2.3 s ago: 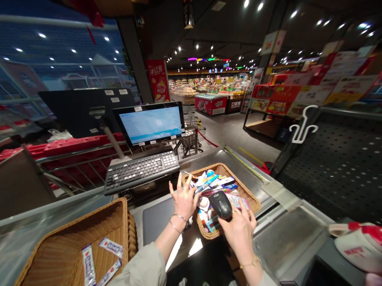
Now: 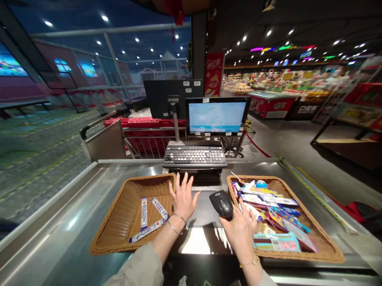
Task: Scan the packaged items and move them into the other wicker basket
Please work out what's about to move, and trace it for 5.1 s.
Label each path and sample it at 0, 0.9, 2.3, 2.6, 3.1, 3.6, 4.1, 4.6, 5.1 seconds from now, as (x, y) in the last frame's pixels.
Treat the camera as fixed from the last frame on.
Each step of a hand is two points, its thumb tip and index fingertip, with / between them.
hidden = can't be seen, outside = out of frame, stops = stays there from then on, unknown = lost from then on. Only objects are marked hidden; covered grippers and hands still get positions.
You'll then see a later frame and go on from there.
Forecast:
black handheld barcode scanner: (221, 204) (196, 206) (200, 208) (199, 209) (202, 212) (203, 211) (204, 211) (199, 208) (200, 205)
white and purple candy stick packet: (160, 209) (160, 209) (159, 208) (157, 213) (157, 213) (156, 211) (157, 208) (151, 198) (155, 188)
left hand: (198, 191)/(193, 177) (155, 199)/(152, 188) (155, 204)/(156, 203) (152, 216)/(152, 206) (157, 217)/(156, 210) (155, 214)/(155, 211) (154, 209)/(154, 209) (145, 200)/(152, 194) (146, 193)/(155, 184)
right hand: (225, 215)/(226, 206) (197, 215)/(198, 210) (199, 215)/(203, 214) (198, 215)/(202, 214) (201, 218)/(206, 218) (201, 217)/(206, 217) (203, 218)/(208, 215) (200, 216)/(202, 213) (201, 216)/(203, 208)

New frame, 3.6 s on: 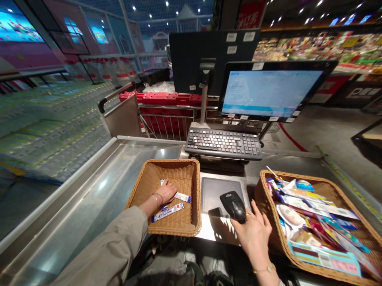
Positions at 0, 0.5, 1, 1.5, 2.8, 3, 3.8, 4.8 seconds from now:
black handheld barcode scanner: (233, 206) (234, 206) (230, 203) (233, 201) (240, 205) (240, 205) (267, 212) (340, 240)
white and purple candy stick packet: (177, 194) (177, 191) (174, 182) (181, 174) (213, 174) (214, 174) (229, 172) (271, 179)
left hand: (175, 196)/(175, 194) (174, 191)/(175, 192) (167, 183)/(174, 178) (171, 179)/(181, 171) (210, 179)/(218, 173) (210, 179)/(219, 173) (230, 179)/(239, 173) (283, 186)/(295, 183)
right hand: (233, 214)/(236, 212) (235, 215)/(238, 210) (232, 213)/(233, 208) (236, 214)/(237, 205) (245, 219)/(244, 207) (246, 219)/(244, 207) (273, 226)/(273, 213) (340, 250)/(342, 243)

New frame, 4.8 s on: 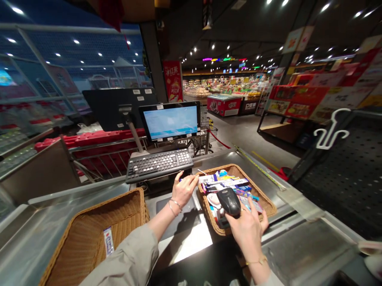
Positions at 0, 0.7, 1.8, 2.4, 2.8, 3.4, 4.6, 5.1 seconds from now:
black handheld barcode scanner: (229, 203) (248, 204) (226, 199) (186, 204) (173, 211) (165, 218) stops
white and purple candy stick packet: (200, 180) (217, 180) (223, 184) stops
white and purple candy stick packet: (107, 268) (107, 268) (107, 268) (107, 268) (107, 268) (118, 264) (123, 226) (126, 233)
left hand: (196, 182)/(200, 177) (217, 181)/(219, 177) (205, 188)/(203, 174) (148, 209)/(145, 195) (126, 225)/(126, 212) (129, 253)/(125, 245) (115, 234)/(119, 231) (122, 240)/(122, 230)
right hand: (229, 208)/(232, 204) (248, 211)/(251, 207) (225, 206)/(229, 201) (188, 213)/(190, 207) (174, 220)/(177, 215) (164, 225)/(169, 224) stops

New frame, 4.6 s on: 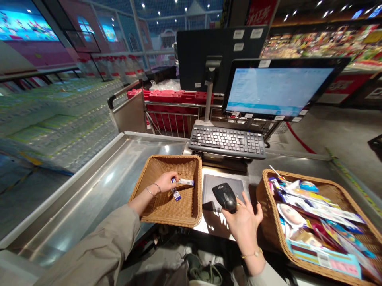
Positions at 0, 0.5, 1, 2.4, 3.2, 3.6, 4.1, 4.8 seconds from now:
black handheld barcode scanner: (225, 197) (225, 198) (229, 201) (228, 198) (235, 199) stops
white and purple candy stick packet: (182, 181) (180, 186) (181, 185) (178, 173) (179, 167) (197, 175) (198, 174) (209, 175)
left hand: (175, 183)/(177, 182) (176, 189)/(177, 181) (178, 188)/(179, 184) (172, 174)/(177, 172) (173, 168)/(178, 165) (193, 176)/(194, 173) (194, 177)/(196, 173) (204, 177)/(204, 173)
right hand: (226, 205)/(227, 206) (226, 206)/(228, 206) (228, 208)/(232, 209) (230, 209)/(230, 206) (238, 210)/(237, 206) (238, 210)/(237, 206) (240, 212)/(239, 209) (238, 213)/(236, 208)

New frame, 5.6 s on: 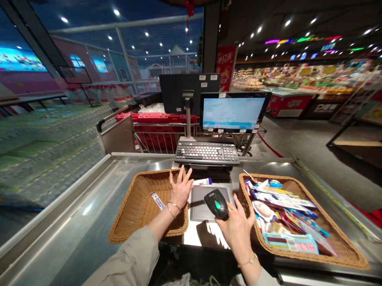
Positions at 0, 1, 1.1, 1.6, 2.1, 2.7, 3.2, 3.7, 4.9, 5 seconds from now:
black handheld barcode scanner: (217, 204) (249, 207) (253, 208) (273, 213) (294, 222) (313, 234) (322, 240) (296, 223) (213, 200) (210, 201)
white and purple candy stick packet: (198, 182) (219, 180) (222, 180) (237, 179) (253, 182) (268, 188) (277, 192) (273, 195) stops
left hand: (194, 185)/(194, 182) (218, 181)/(219, 178) (222, 181)/(222, 178) (240, 181)/(239, 177) (256, 182)/(256, 180) (270, 187)/(271, 185) (277, 189)/(281, 181) (260, 185)/(260, 172) (167, 190)/(171, 184) (163, 191)/(168, 185)
right hand: (221, 214)/(219, 211) (251, 216)/(251, 211) (255, 217)/(255, 213) (271, 219)/(274, 221) (292, 230)/(294, 231) (312, 243)/(314, 243) (320, 247)/(322, 248) (295, 231)/(296, 232) (215, 209)/(215, 208) (212, 209)/(213, 209)

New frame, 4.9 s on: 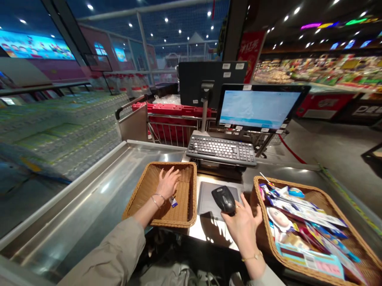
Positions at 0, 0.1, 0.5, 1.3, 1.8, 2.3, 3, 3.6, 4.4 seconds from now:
white and purple candy stick packet: (171, 199) (171, 199) (171, 199) (167, 194) (175, 191) (177, 191) (177, 184) (178, 173) (202, 172)
left hand: (177, 182)/(182, 177) (173, 183)/(178, 178) (170, 185)/(174, 181) (172, 195)/(170, 197) (174, 191)/(174, 190) (174, 199)/(174, 194) (173, 188)/(174, 185) (170, 178)/(176, 170) (192, 175)/(197, 167)

